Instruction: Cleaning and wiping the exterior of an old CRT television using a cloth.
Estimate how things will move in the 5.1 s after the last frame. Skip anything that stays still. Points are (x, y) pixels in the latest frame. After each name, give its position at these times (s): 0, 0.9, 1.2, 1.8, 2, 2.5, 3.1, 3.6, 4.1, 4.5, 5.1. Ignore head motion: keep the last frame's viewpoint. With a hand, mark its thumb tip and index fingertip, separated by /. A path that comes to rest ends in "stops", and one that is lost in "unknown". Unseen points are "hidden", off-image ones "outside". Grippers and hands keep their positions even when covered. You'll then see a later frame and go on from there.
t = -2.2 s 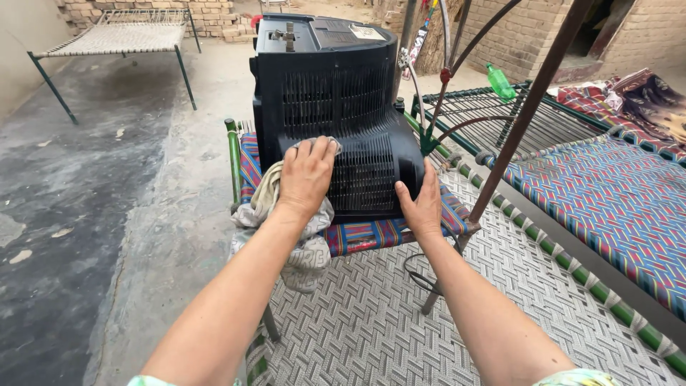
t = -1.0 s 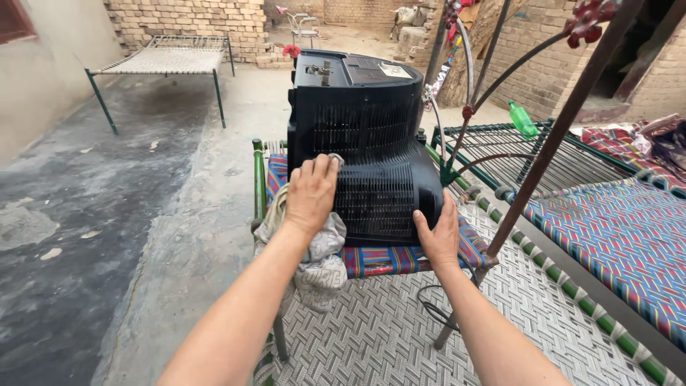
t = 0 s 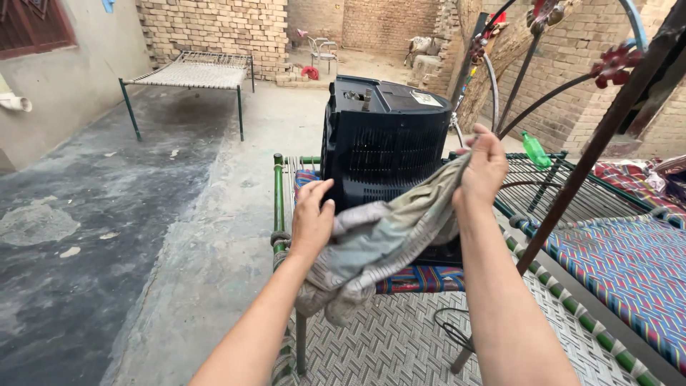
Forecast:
grey crumpled cleaning cloth: (375, 238) (363, 250) stops
left hand: (330, 201)/(329, 180) (332, 219)/(312, 202) stops
right hand: (490, 135)/(481, 126) (373, 149)/(383, 147) (368, 155)/(376, 155) (364, 157)/(371, 162) (365, 150)/(371, 156) (362, 155)/(369, 159) (366, 159)/(371, 161) (365, 143)/(371, 148) (359, 158)/(364, 161) (360, 147)/(367, 149) (359, 139)/(367, 144)

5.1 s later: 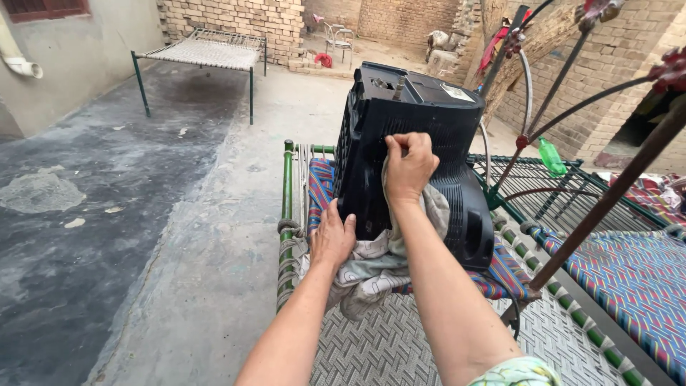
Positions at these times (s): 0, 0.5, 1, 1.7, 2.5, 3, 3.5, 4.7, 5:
right hand: (387, 137)/(395, 142) (379, 183)/(385, 172) (387, 146)/(391, 145) (382, 154)/(390, 156) (380, 157)/(388, 158) (380, 156)/(389, 159) (379, 160)/(386, 162) (374, 152)/(381, 157) (375, 150)/(381, 153)

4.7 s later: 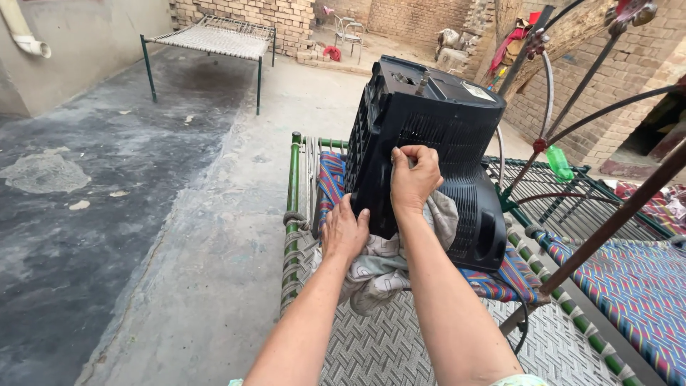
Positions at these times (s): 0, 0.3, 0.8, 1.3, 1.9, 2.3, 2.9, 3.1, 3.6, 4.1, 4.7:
grey crumpled cleaning cloth: (388, 251) (388, 249) (391, 245) (393, 250) (393, 246) (395, 244) (393, 245) (399, 239) (393, 249) stops
right hand: (395, 150)/(402, 155) (396, 148)/(402, 151) (401, 130)/(408, 132) (399, 136)/(405, 139) (401, 134)/(407, 138) (399, 128)/(407, 131) (399, 133)/(406, 137) (404, 120)/(412, 121) (394, 141)/(399, 145) (391, 164)/(395, 166) (391, 154)/(398, 157)

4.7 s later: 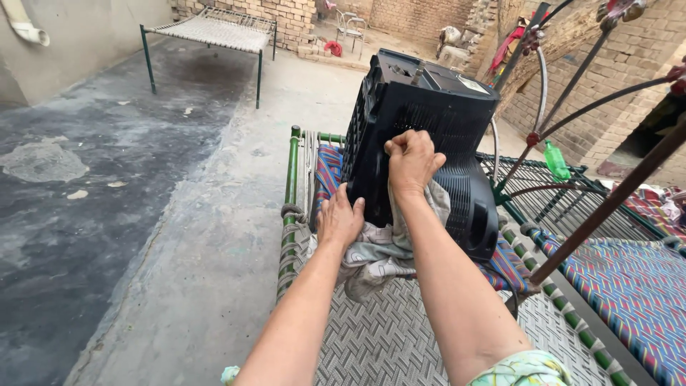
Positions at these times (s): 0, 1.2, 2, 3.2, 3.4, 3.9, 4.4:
grey crumpled cleaning cloth: (386, 240) (389, 238) (393, 253) (399, 261) stops
left hand: (361, 200)/(341, 183) (360, 200)/(340, 183) (371, 220)/(345, 190) (374, 229)/(356, 191) stops
right hand: (388, 146)/(394, 148) (390, 141)/(396, 141) (389, 181)/(397, 182) (449, 210)/(452, 206) (435, 214)/(452, 212) (452, 206)/(453, 209) (445, 204)/(448, 208)

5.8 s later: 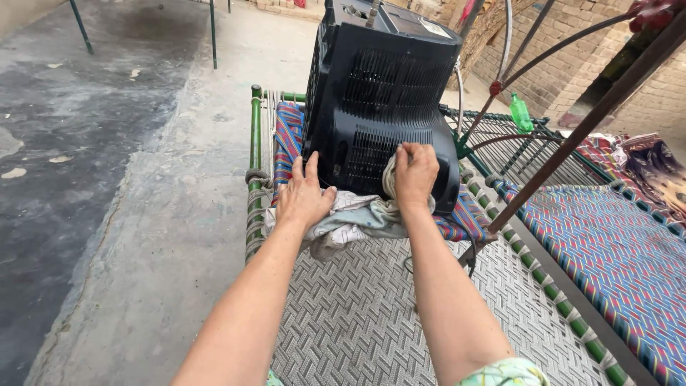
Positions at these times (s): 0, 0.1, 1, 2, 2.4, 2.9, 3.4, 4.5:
right hand: (400, 148)/(405, 146) (402, 145)/(405, 145) (399, 145)/(401, 146) (413, 169)/(417, 162) (409, 169)/(410, 166) (406, 163)/(411, 165) (405, 167)/(410, 166) (401, 164)/(403, 161)

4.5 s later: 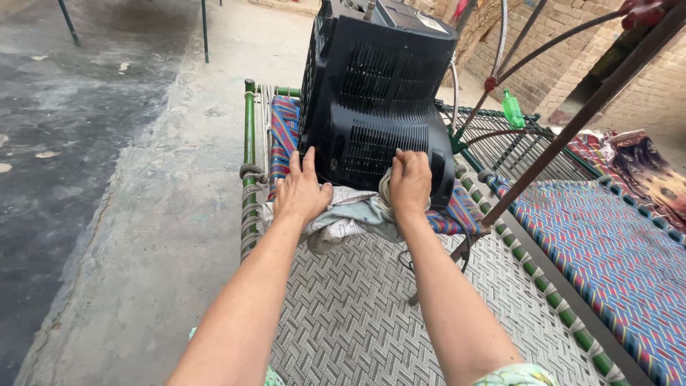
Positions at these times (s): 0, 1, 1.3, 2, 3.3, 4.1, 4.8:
right hand: (397, 157)/(399, 155) (401, 161)/(403, 162) (404, 149)/(407, 149) (388, 164)/(392, 165) (375, 152)/(382, 144) (367, 167)/(367, 150) (371, 159)/(369, 144)

